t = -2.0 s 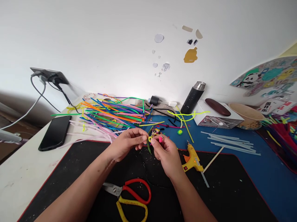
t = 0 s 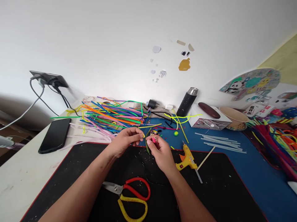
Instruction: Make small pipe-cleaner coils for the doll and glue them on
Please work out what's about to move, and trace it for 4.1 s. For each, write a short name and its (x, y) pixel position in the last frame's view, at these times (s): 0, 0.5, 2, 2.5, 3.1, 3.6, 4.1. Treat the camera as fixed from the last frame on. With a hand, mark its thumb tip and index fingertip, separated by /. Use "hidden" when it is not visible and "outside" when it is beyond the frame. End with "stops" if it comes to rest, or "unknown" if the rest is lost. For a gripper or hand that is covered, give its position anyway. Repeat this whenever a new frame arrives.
red and yellow handled scissors: (124, 192) (124, 192) (129, 193) (150, 163) (148, 141) (148, 150) (149, 152)
pink lighter: (155, 142) (145, 152) (135, 141) (135, 141) hidden hidden hidden
small yellow pipe-cleaner coil: (144, 136) (131, 122) (132, 124) (124, 118) (137, 127) (136, 124) (140, 125)
left hand: (146, 135)/(143, 136) (132, 121)/(130, 125) (133, 123)/(130, 127) (124, 116)/(121, 120) (139, 126)/(137, 129) (136, 122)/(135, 126) (141, 125)/(138, 129)
right hand: (148, 140)/(146, 141) (135, 153)/(143, 157) (132, 215)/(131, 195) (158, 172)/(147, 161) (151, 135)/(140, 141) (152, 144)/(141, 149) (144, 146)/(141, 152)

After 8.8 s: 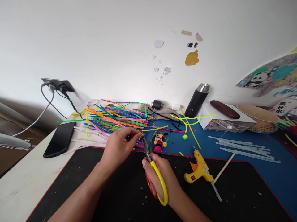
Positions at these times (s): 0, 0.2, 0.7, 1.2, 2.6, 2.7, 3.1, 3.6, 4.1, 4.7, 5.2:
small yellow pipe-cleaner coil: (142, 134) (142, 134) (142, 134) (142, 134) (142, 134) (142, 134) (141, 134) (143, 137) (144, 139) (144, 140) (142, 134)
left hand: (140, 133)/(141, 136) (140, 133)/(141, 137) (141, 134)/(141, 137) (141, 135)/(141, 137) (142, 133)/(141, 136) (142, 133)/(140, 136) (142, 133)/(140, 136) (145, 136)/(141, 141) (147, 138)/(142, 143) (147, 139)/(142, 144) (144, 133)/(139, 138)
right hand: (137, 159)/(145, 167) (137, 159)/(143, 166) (139, 159)/(144, 168) (139, 160)/(144, 168) (143, 157)/(141, 168) (143, 157)/(140, 168) (142, 163)/(136, 168) (147, 154)/(139, 164) (148, 152)/(141, 164) (146, 153)/(143, 166) (149, 150)/(145, 164)

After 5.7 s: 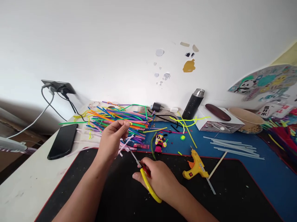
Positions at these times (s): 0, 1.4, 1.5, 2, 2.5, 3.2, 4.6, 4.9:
red and yellow handled scissors: (142, 170) (127, 186) stops
small yellow pipe-cleaner coil: (129, 124) (150, 143) (151, 143) (153, 144) (152, 145) (152, 145) (156, 144) (156, 163)
left hand: (130, 123)/(128, 128) (150, 141)/(149, 144) (151, 141)/(150, 144) (154, 143)/(150, 147) (155, 144)/(150, 148) (155, 144)/(150, 148) (136, 125)/(136, 127) (136, 125)/(136, 126)
right hand: (134, 176)/(139, 170) (150, 143)/(150, 146) (150, 143)/(151, 146) (154, 143)/(154, 148) (153, 144)/(153, 148) (153, 145)/(153, 149) (158, 144)/(157, 149) (159, 161)/(158, 165)

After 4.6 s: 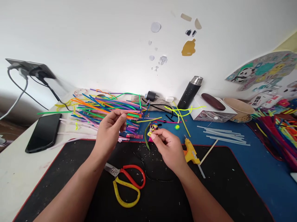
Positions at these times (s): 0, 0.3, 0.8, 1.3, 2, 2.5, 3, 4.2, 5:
small yellow pipe-cleaner coil: (150, 134) (149, 152) (150, 156) (146, 154) stops
left hand: (127, 114)/(128, 116) (127, 114)/(128, 115) (115, 109)/(114, 106) (107, 106)/(108, 104) (111, 107)/(112, 107) (126, 116)/(126, 116) (151, 147)/(147, 154) (113, 106)/(122, 112) (108, 105)/(118, 110)
right hand: (152, 134)/(151, 139) (153, 151)/(151, 155) (154, 155)/(153, 158) (150, 153)/(149, 156) (152, 149)/(154, 156) (150, 155)/(144, 157) (147, 149)/(153, 161) (146, 117)/(145, 115) (143, 105)/(141, 105)

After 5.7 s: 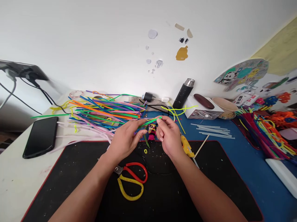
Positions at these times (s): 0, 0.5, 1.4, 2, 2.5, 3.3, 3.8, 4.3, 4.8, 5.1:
pink lighter: (134, 136) (134, 136) (134, 136) (134, 136) (138, 137) (145, 136) (151, 132) (155, 131) stops
short green pipe cleaner: (148, 124) (129, 122) (126, 120) (124, 119) (124, 118) (136, 126) (137, 123) (142, 127) (143, 129) (144, 129)
left hand: (146, 130)/(149, 121) (131, 115)/(133, 123) unknown
right hand: (157, 118)/(157, 121) (135, 162)/(136, 160) (155, 156)/(153, 159) (140, 136)/(141, 137) (137, 138)/(139, 135) (140, 129)/(138, 133) (151, 127)/(147, 132) (152, 127)/(153, 139) (151, 128)/(155, 138) (149, 130)/(152, 139)

